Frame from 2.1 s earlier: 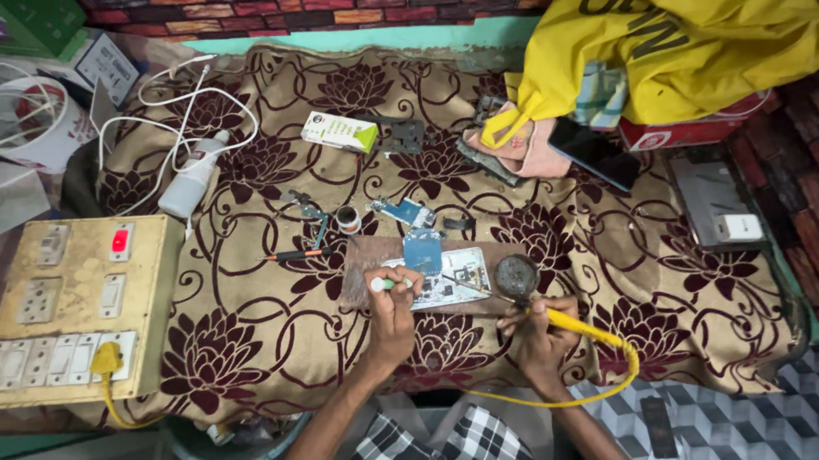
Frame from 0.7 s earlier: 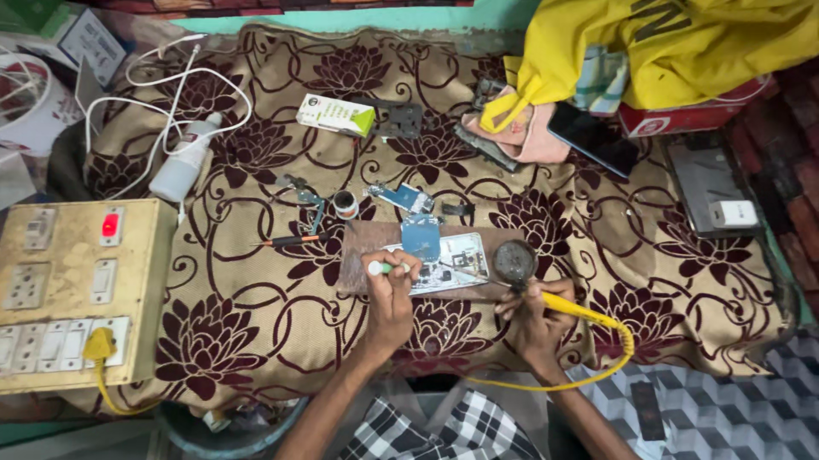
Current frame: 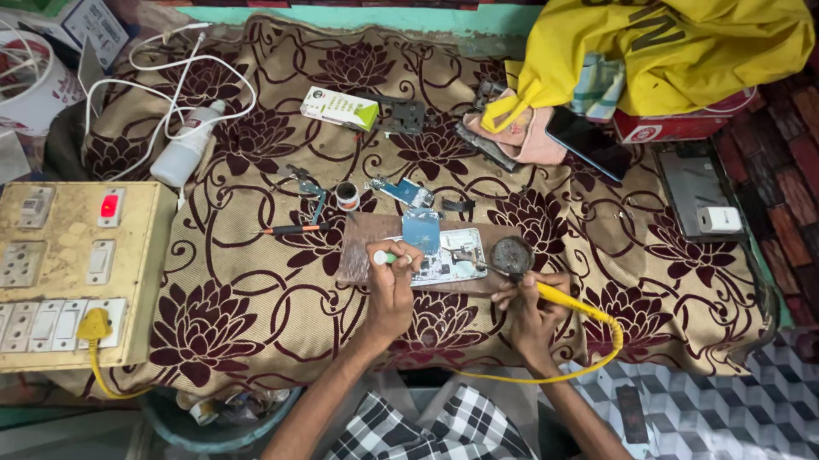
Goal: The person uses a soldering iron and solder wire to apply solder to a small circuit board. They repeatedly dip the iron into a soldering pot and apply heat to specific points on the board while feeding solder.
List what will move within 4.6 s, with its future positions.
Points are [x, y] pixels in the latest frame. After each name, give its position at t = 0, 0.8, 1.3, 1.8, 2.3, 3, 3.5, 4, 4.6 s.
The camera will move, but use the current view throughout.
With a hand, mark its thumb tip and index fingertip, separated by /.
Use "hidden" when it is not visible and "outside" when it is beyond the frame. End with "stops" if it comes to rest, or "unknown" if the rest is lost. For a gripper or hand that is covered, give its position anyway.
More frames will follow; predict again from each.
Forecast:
yellow soldering iron: [549, 293] [554, 295] [555, 296] [549, 293] [550, 292] [549, 297] [549, 295] [532, 297] [545, 300]
right hand: [530, 280]/[528, 280] [538, 279]/[542, 283] [542, 281]/[543, 282] [534, 279]/[538, 279] [536, 279]/[538, 279] [531, 281]/[533, 281] [532, 281]/[535, 278] [518, 300]/[527, 280] [530, 286]/[530, 283]

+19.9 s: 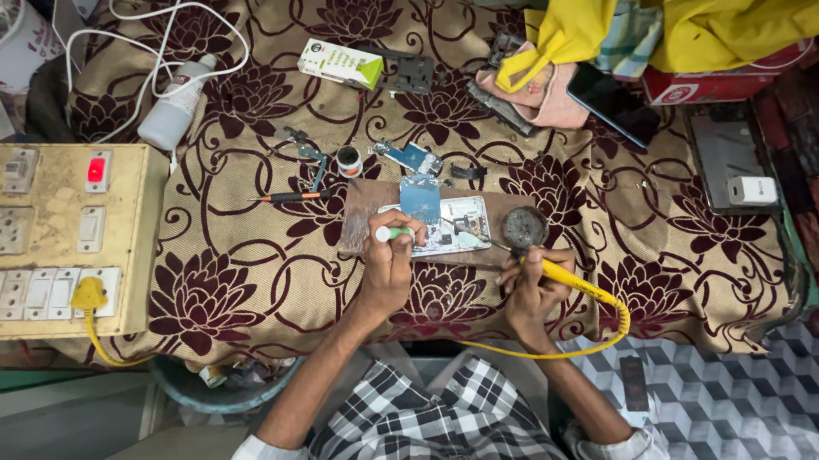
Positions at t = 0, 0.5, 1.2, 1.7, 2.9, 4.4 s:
green screwdriver with white cap: [393, 233] [393, 233] [386, 230] [374, 228] stops
left hand: [404, 235]/[405, 220] [402, 235]/[405, 220] [396, 232]/[404, 219] [384, 225]/[387, 209] [381, 223]/[383, 213] [387, 225]/[387, 218]

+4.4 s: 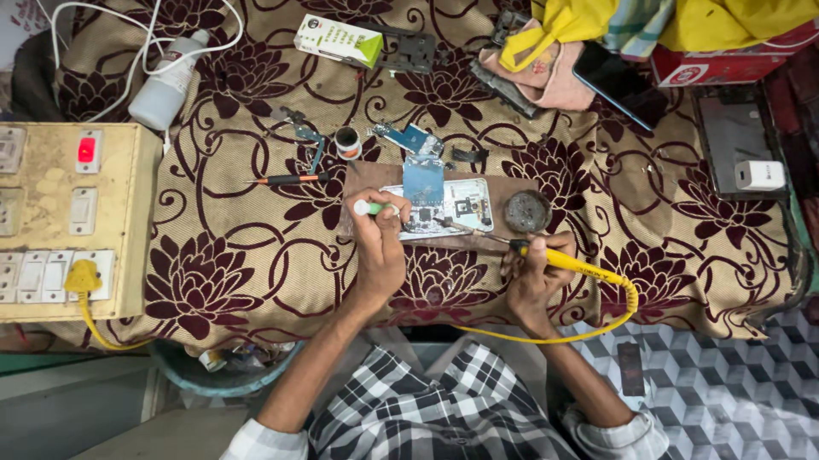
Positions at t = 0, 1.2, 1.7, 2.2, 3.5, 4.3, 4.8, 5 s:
yellow soldering iron: [554, 258] [520, 193] [527, 193] [567, 223] [560, 207] [552, 233] [596, 266] [557, 260]
right hand: [539, 241]/[535, 244] [498, 171]/[497, 187] [495, 183]/[494, 204] [549, 202]/[549, 220] [539, 192]/[530, 213] [532, 215]/[534, 226] [594, 255]/[582, 250] [546, 239]/[544, 242]

